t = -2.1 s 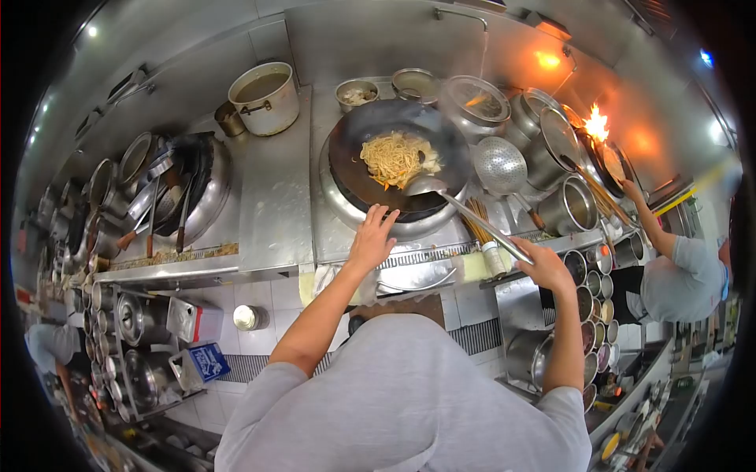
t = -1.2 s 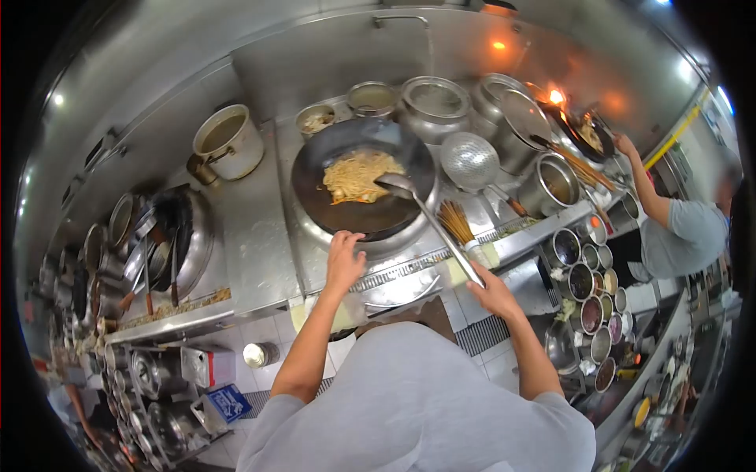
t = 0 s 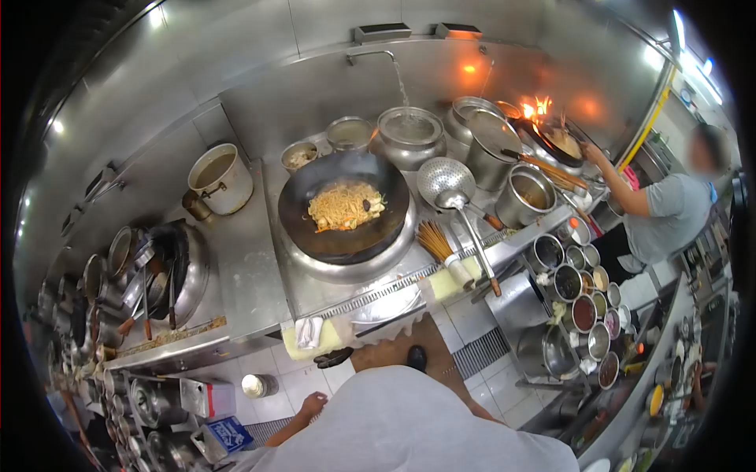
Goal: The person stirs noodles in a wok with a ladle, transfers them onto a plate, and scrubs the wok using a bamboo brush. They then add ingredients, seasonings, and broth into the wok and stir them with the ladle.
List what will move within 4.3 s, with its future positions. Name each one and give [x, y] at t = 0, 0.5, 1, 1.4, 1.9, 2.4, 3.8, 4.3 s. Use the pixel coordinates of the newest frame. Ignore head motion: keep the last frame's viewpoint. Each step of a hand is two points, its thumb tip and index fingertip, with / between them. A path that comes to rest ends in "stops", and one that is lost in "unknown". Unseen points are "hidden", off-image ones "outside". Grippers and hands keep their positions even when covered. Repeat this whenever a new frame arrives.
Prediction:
long metal ladle: [470, 234] [470, 234] [470, 234] [470, 234] [470, 234] [470, 234] [467, 224] [402, 204]
left hand: [328, 396]/[327, 395] [343, 386]/[345, 383] [340, 416]/[342, 413] [371, 438]/[372, 434] [373, 447]/[374, 442] [360, 422]/[360, 417] [317, 342]/[315, 340] [317, 301]/[315, 298]
right hand: [457, 404]/[457, 404] [435, 403]/[436, 396] [494, 438]/[509, 430] outside outside outside [473, 261]/[475, 255] [401, 235]/[407, 219]

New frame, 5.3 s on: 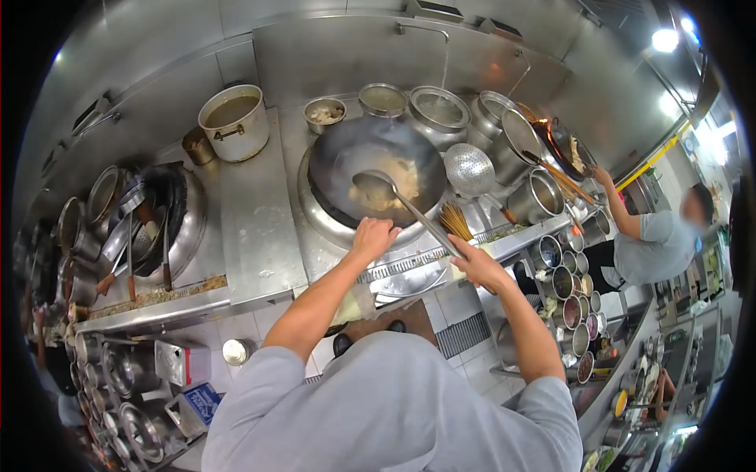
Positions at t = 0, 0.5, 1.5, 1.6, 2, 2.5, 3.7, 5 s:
long metal ladle: [418, 215] [423, 209] [416, 198] [424, 203] [399, 191] [419, 213] [435, 193] [415, 176]
stir-fried noodles: [385, 184] [385, 177] [381, 176] [379, 177] [374, 168] [377, 183] [383, 175] [388, 176]
left hand: [399, 228]/[388, 231] [395, 258]/[383, 258] [374, 246]/[372, 227] [368, 249]/[364, 230] [391, 225]/[384, 225] [396, 229]/[384, 233] [388, 228]/[379, 228] [307, 262]/[307, 256]
right hand: [456, 256]/[454, 232] [454, 255]/[455, 227] [448, 239]/[446, 212] [462, 245]/[457, 218] [434, 228]/[428, 205] [460, 253]/[455, 229] [440, 234]/[447, 213] [448, 199]/[440, 178]

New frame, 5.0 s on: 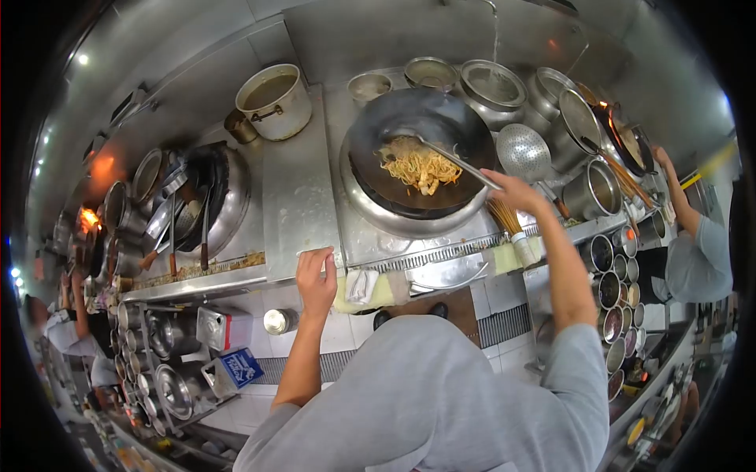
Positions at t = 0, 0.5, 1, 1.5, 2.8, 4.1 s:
long metal ladle: [458, 162] [490, 206] [495, 229] [487, 181] [455, 201] [449, 205]
stir-fried noodles: [419, 166] [440, 179] [440, 179] [440, 179] [415, 169] [417, 164]
left hand: [329, 255]/[329, 249] [399, 206]/[395, 195] [448, 168]/[448, 143] outside/[463, 456] [427, 225]/[417, 226] [425, 216]/[420, 214]
right hand: [493, 190]/[485, 166] [500, 270]/[508, 243] [506, 308]/[510, 276] [489, 230]/[500, 206] [488, 251]/[488, 221] [459, 275]/[470, 252]

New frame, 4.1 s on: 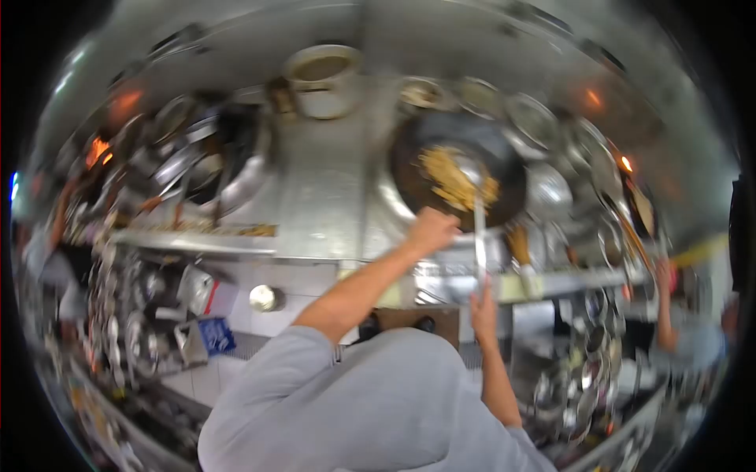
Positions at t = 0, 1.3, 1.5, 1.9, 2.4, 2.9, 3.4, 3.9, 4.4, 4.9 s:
long metal ladle: [480, 224] [499, 242] [499, 242] [493, 234] [532, 266] [529, 253] [509, 215] [488, 187] [515, 183] [517, 204]
left hand: [458, 229]/[453, 225] [444, 311]/[448, 297] [446, 313]/[451, 299] [447, 304]/[452, 295] [469, 319]/[471, 314] [470, 311]/[468, 309] [385, 293]/[384, 290] [397, 299]/[396, 295] [407, 315]/[404, 310] [408, 310]/[407, 306]
right hand: [473, 292]/[488, 273] [477, 274]/[472, 250] [468, 287]/[462, 262] [507, 276]/[509, 252] [505, 344]/[519, 328] [528, 292]/[545, 280] [508, 254]/[517, 234] [500, 223]/[501, 203] [518, 210]/[519, 196] [522, 237]/[525, 219]

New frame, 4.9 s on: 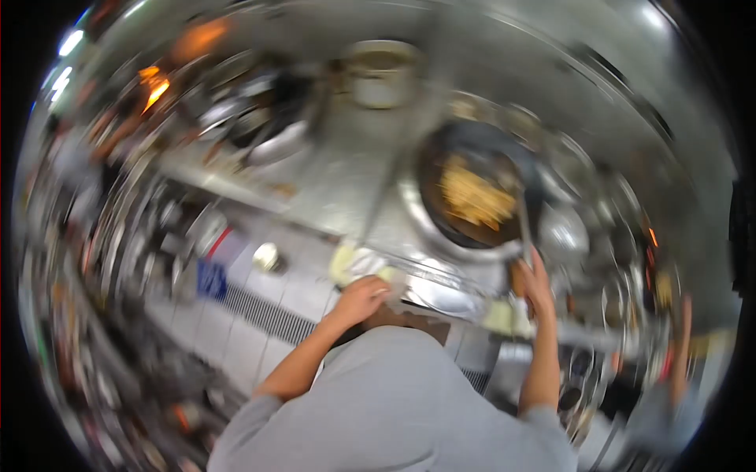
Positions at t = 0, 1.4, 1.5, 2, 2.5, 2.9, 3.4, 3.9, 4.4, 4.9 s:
long metal ladle: [524, 224] [487, 240] [492, 238] [486, 237] [501, 252] [513, 219] [506, 224] [524, 247] [511, 204] [507, 229]
folded white cloth: [367, 263] [367, 263] [367, 263] [367, 263] [367, 263] [367, 263] [378, 262] [356, 234] [378, 238] [415, 232]
left hand: [387, 292]/[388, 288] [463, 240]/[452, 239] [456, 247]/[445, 244] [453, 249]/[441, 243] [457, 234]/[450, 227] [382, 268]/[383, 240] [372, 270]/[375, 242] [345, 222]/[368, 219] [373, 222]/[391, 224] [414, 209]/[426, 221]
right hand: [522, 260]/[530, 244] [495, 293]/[507, 272] [496, 289]/[509, 266] [495, 290]/[505, 262] [481, 290]/[504, 275] [500, 244]/[514, 234] [513, 279]/[524, 250] [518, 287]/[533, 272] [501, 232]/[514, 220] [513, 286]/[523, 257]

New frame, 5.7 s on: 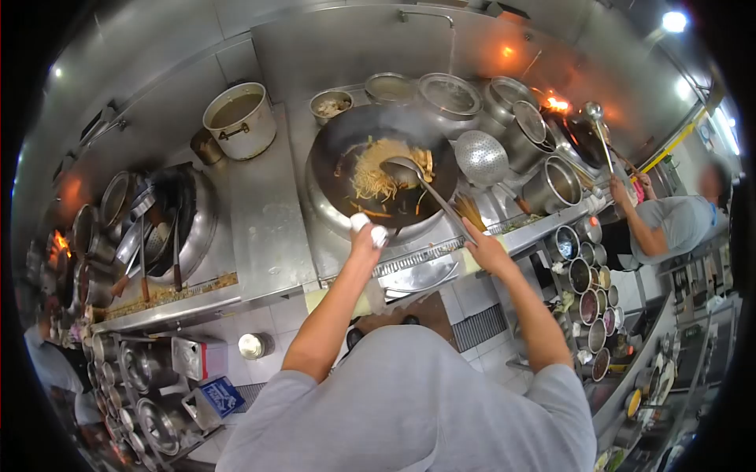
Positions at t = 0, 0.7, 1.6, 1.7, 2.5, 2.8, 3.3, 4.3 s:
black wok: [384, 169] [383, 185] [380, 180] [380, 171] [397, 194] [399, 201] [539, 338] [606, 458]
long metal ladle: [441, 202] [445, 200] [438, 197] [447, 200] [435, 251] [420, 266] [539, 416] outside
stir-fried noodles: [386, 170] [387, 160] [382, 149] [378, 160] [404, 198] [403, 212] [541, 343] outside
folded white cloth: [370, 229] [368, 262] [363, 257] [364, 234] [362, 275] [362, 276] [457, 380] [580, 442]
left hand: [372, 225]/[368, 221] [375, 241]/[373, 234] [371, 240]/[368, 227] [368, 224]/[365, 218] [368, 268]/[363, 261] [370, 267]/[370, 265] [466, 369]/[468, 372] [583, 446]/[585, 440]
right hand: [467, 242]/[467, 216] [466, 252]/[467, 222] [453, 240]/[455, 218] [450, 238]/[451, 226] [448, 273]/[440, 267] [432, 295]/[424, 285] [522, 450]/[524, 431] outside

